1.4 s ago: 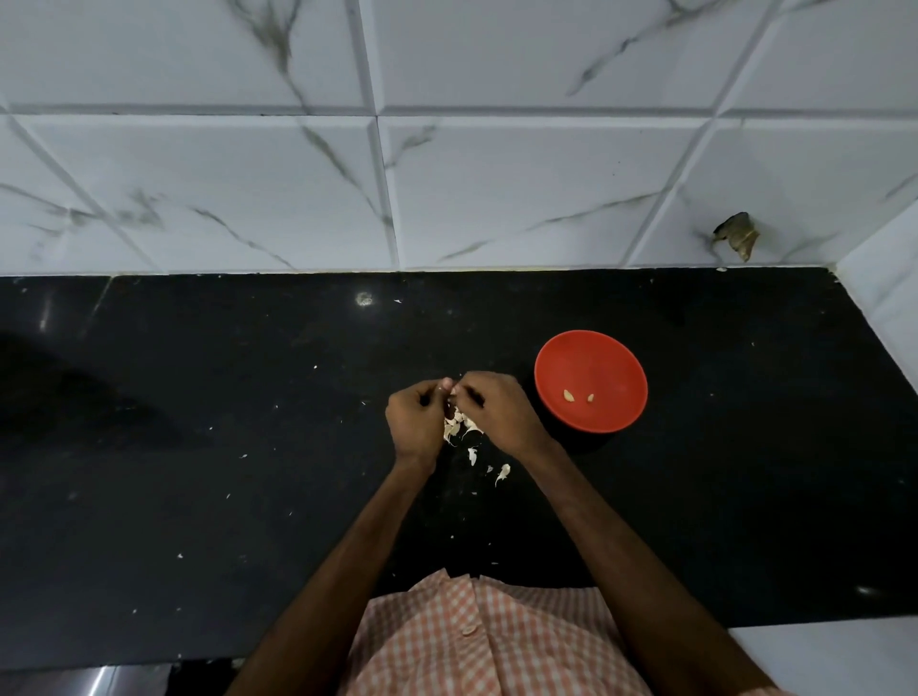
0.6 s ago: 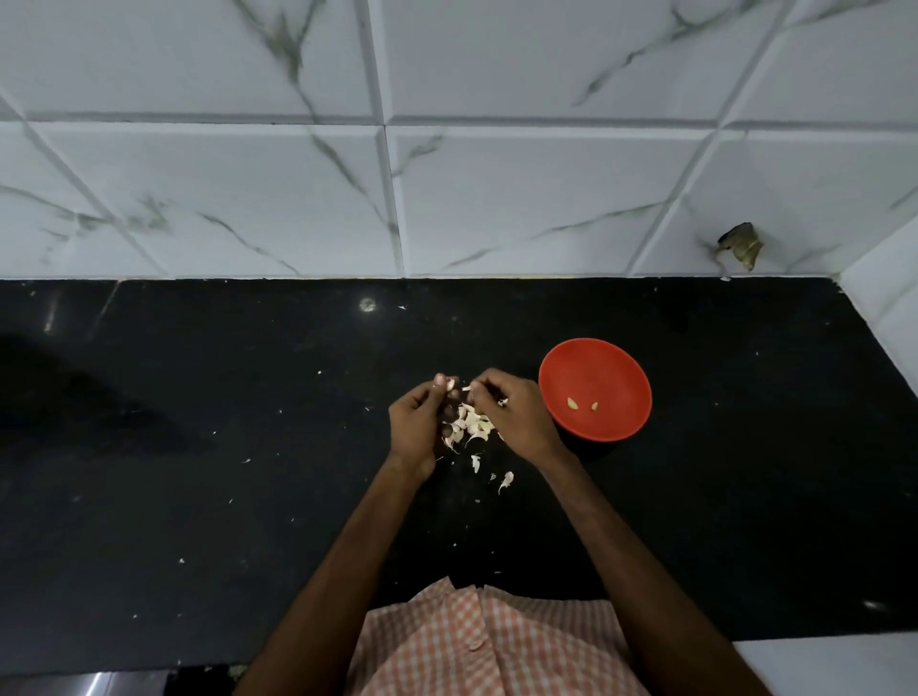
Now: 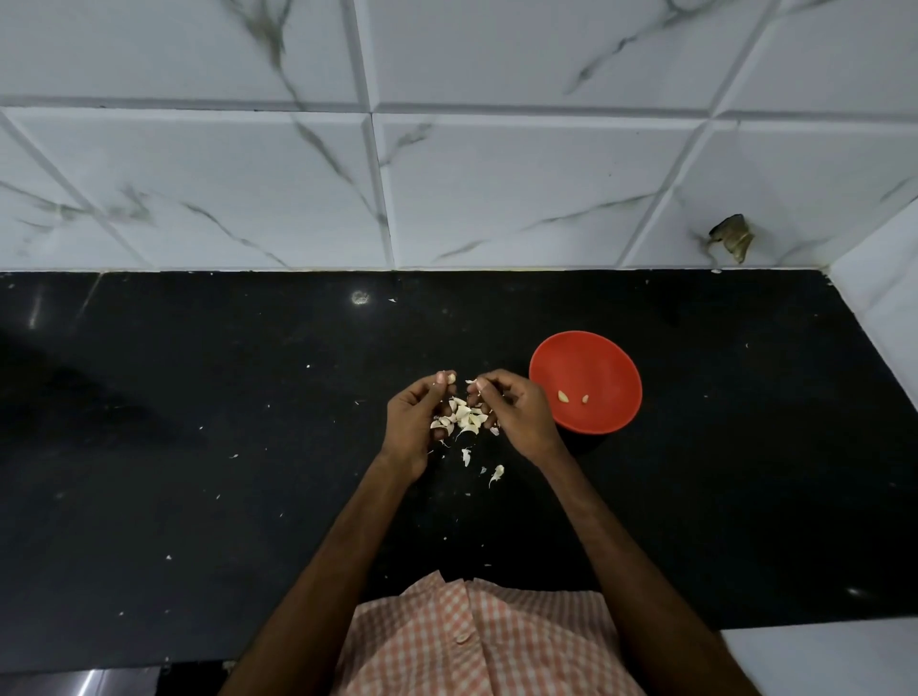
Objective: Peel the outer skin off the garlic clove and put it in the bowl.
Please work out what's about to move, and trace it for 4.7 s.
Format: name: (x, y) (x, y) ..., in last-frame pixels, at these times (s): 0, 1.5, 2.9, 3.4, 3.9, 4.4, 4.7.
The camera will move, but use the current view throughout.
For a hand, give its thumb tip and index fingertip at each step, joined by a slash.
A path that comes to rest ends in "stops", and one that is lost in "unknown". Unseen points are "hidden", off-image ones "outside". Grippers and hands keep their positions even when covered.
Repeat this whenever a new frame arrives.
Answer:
right hand: (481, 382)/(471, 389) (469, 387)/(465, 385) (461, 377)/(460, 378) (467, 380)/(462, 382) (483, 379)/(473, 378) (486, 384)/(488, 374) (475, 372)/(476, 368)

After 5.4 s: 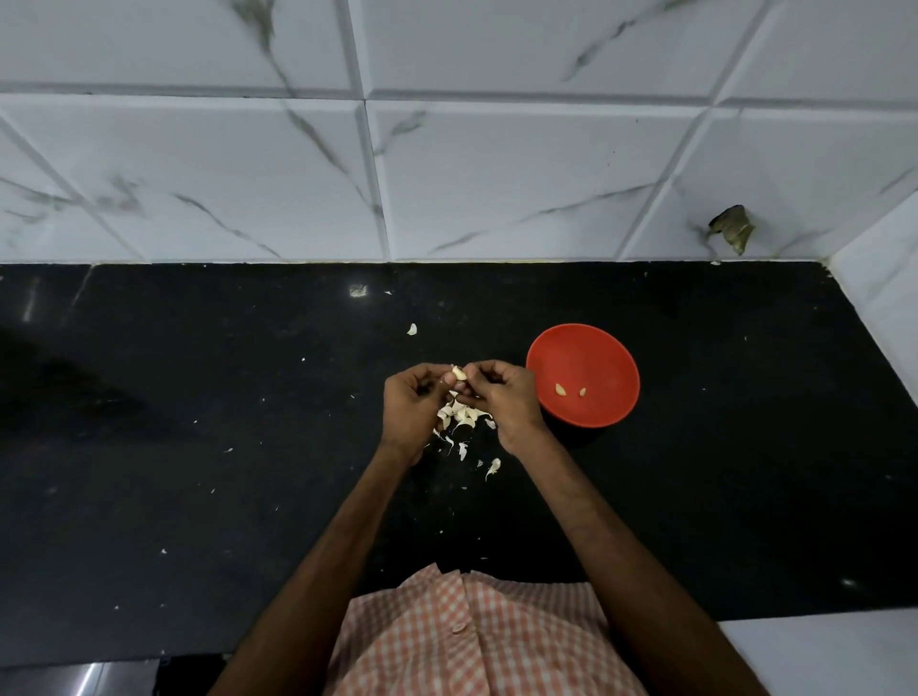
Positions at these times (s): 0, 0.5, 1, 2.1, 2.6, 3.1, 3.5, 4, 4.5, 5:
left hand: (451, 379)/(457, 376) (448, 378)/(456, 375) (449, 377)/(455, 375) (450, 374)/(455, 385) (453, 376)/(457, 386) (447, 373)/(446, 379) (442, 374)/(448, 380) (443, 384)/(438, 386) (464, 378)/(460, 371) (450, 367)/(449, 366)
right hand: (465, 372)/(462, 374) (467, 375)/(463, 373) (467, 377)/(461, 376) (465, 379)/(457, 370) (465, 380)/(453, 367) (456, 376)/(458, 366) (459, 381)/(463, 361) (462, 376)/(462, 363) (467, 372)/(470, 357) (470, 370)/(465, 364)

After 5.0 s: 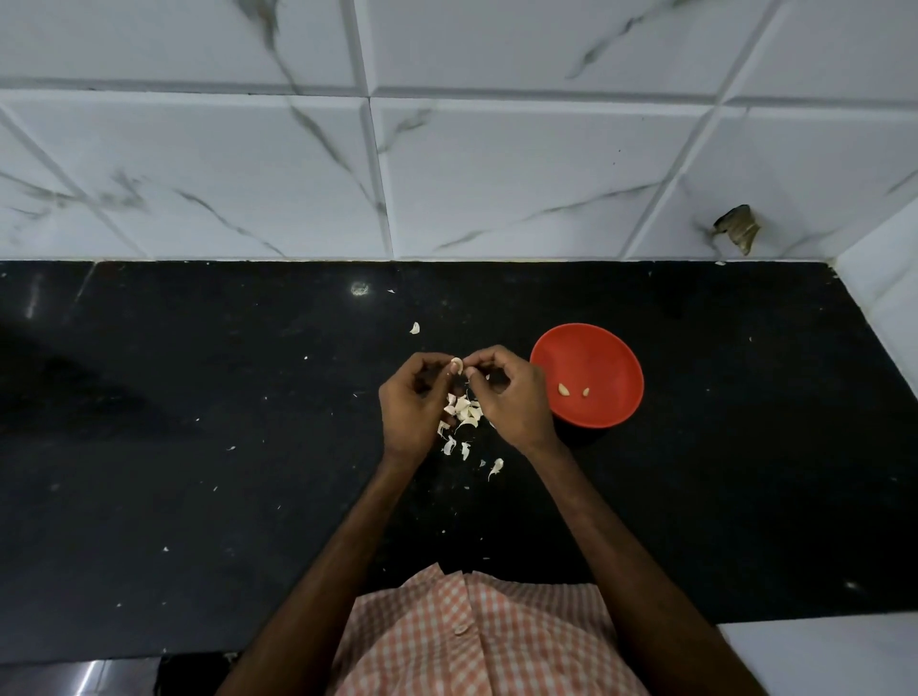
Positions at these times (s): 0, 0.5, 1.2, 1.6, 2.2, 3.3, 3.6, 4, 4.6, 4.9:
small garlic clove: (456, 366) (464, 373) (459, 370) (459, 371) (458, 376) (565, 366) (576, 379) (591, 395) stops
left hand: (453, 367)/(452, 365) (459, 378)/(460, 375) (456, 373)/(457, 369) (456, 371)/(459, 366) (449, 375)/(459, 368) (566, 374)/(561, 362) (557, 368)/(562, 362) (446, 390)/(450, 380) (447, 423)/(441, 419) (441, 413)/(438, 411)
right hand: (474, 370)/(468, 364) (470, 377)/(472, 373) (462, 371)/(464, 370) (459, 370)/(469, 376) (465, 375)/(468, 378) (496, 427)/(491, 433) (504, 419)/(497, 425) (495, 414)/(490, 408) (481, 413)/(484, 409) (477, 412)/(475, 402)

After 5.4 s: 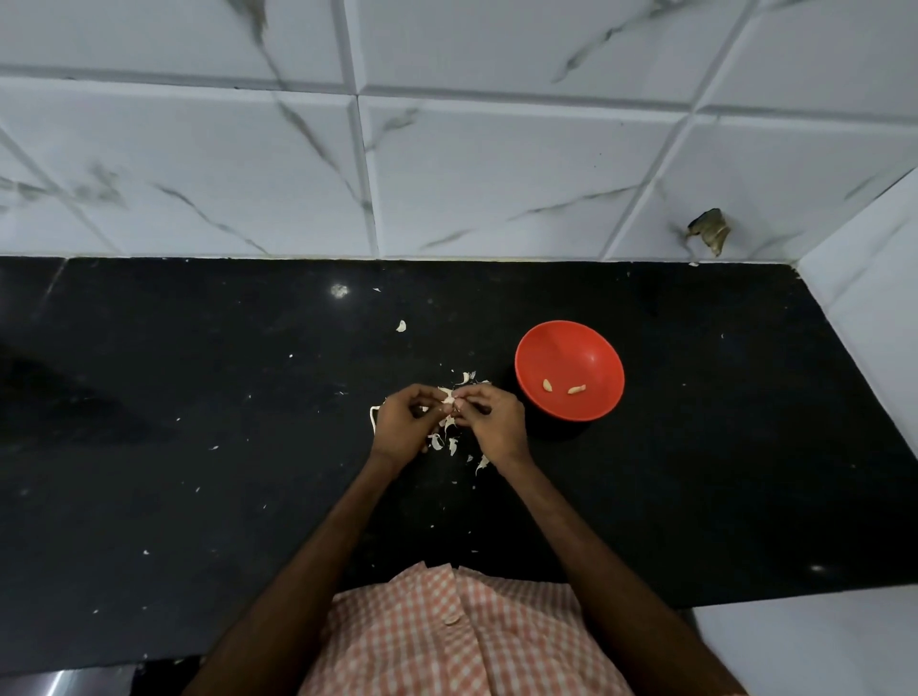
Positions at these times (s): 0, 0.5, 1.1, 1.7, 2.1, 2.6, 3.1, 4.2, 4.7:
plump garlic clove: (448, 400) (452, 401) (462, 395) (459, 386) (452, 381) (449, 377) (455, 388) (459, 376) (454, 375)
left hand: (449, 406)/(442, 398) (453, 406)/(452, 401) (455, 400)/(457, 400) (450, 388)/(458, 388) (447, 384)/(453, 377) (448, 383)/(450, 375) (452, 393)/(448, 394) (457, 381)/(457, 376) (444, 377)/(451, 380)
right hand: (462, 404)/(457, 397) (461, 402)/(459, 400) (466, 398)/(466, 400) (467, 389)/(462, 391) (454, 387)/(459, 392) (464, 388)/(469, 386) (464, 380)/(460, 380) (456, 382)/(466, 383) (475, 370)/(478, 370)

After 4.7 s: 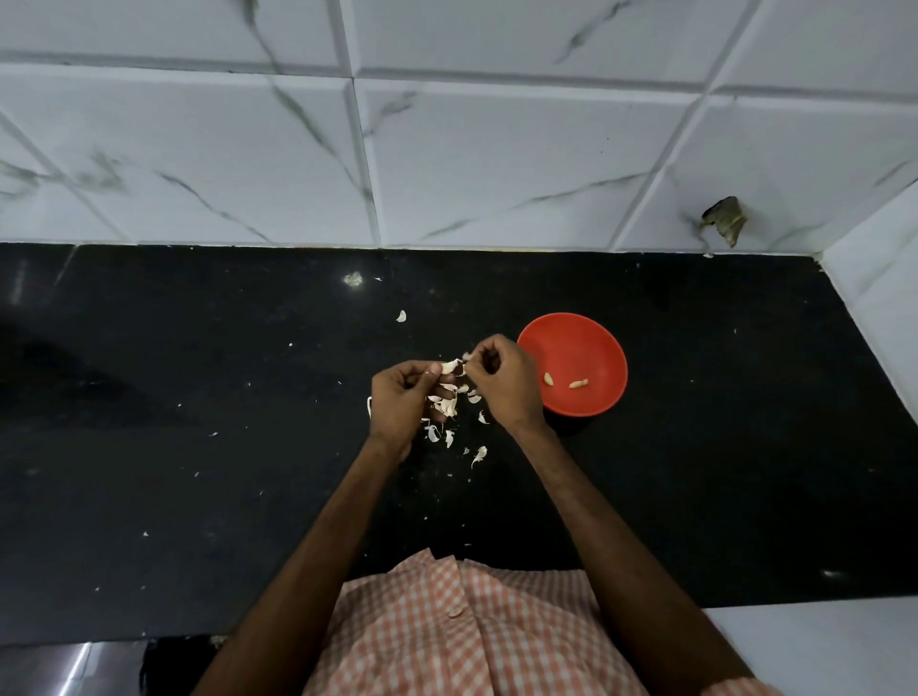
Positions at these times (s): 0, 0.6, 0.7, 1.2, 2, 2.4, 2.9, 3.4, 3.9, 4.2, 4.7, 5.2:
left hand: (439, 369)/(446, 372) (432, 370)/(438, 374) (435, 370)/(441, 375) (440, 374)/(441, 384) (431, 366)/(435, 367) (435, 371)/(438, 364) (433, 370)/(440, 373) (435, 372)/(441, 377) (442, 369)/(438, 360) (441, 369)/(436, 353) (442, 373)/(439, 364) (434, 363)/(429, 358)
right hand: (471, 362)/(474, 362) (460, 359)/(455, 361) (444, 369)/(450, 369) (453, 377)/(458, 376) (457, 370)/(454, 356) (453, 369)/(452, 367) (458, 375)/(453, 371) (457, 374)/(454, 372) (449, 369)/(445, 362) (468, 365)/(453, 359) (451, 367)/(448, 367) (448, 356)/(444, 358)

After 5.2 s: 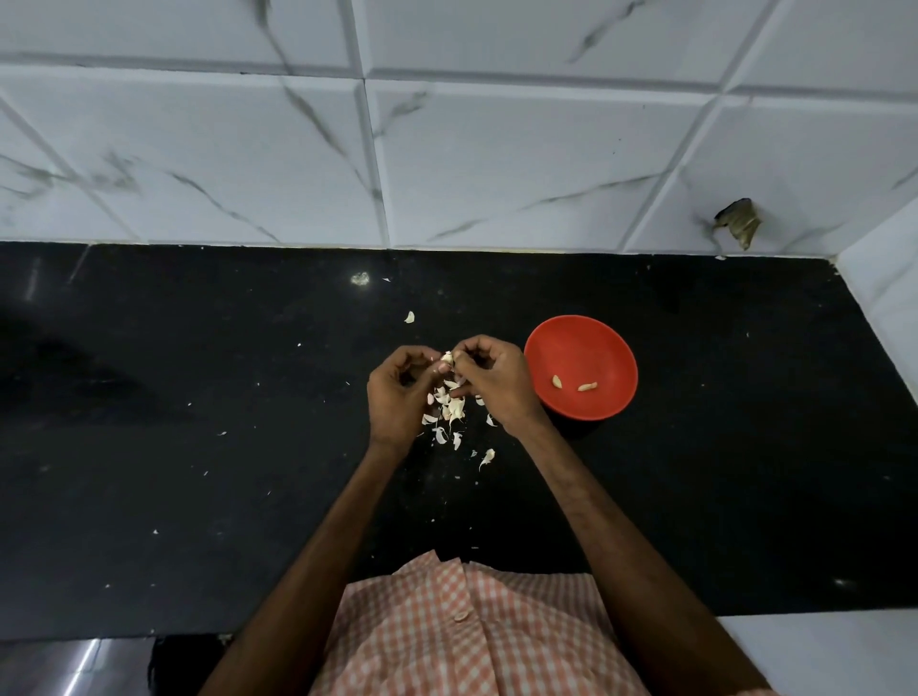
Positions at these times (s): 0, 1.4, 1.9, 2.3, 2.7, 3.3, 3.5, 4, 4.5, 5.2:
plump garlic clove: (446, 357) (432, 350) (442, 353) (444, 361) (449, 355) (433, 346) (439, 348) (443, 351) (430, 345) (429, 354)
left hand: (443, 365)/(437, 360) (427, 355)/(429, 344) (439, 364)/(436, 350) (436, 369)/(440, 359) (443, 366)/(446, 354) (429, 355)/(427, 345) (436, 360)/(434, 349) (441, 362)/(439, 347) (426, 355)/(428, 344) (420, 353)/(424, 354)
right hand: (457, 358)/(452, 360) (461, 367)/(462, 356) (451, 353)/(449, 342) (452, 363)/(451, 359) (453, 355)/(453, 353) (453, 345)/(460, 344) (445, 354)/(444, 339) (452, 353)/(450, 348) (455, 355)/(455, 356) (443, 358)/(441, 355)

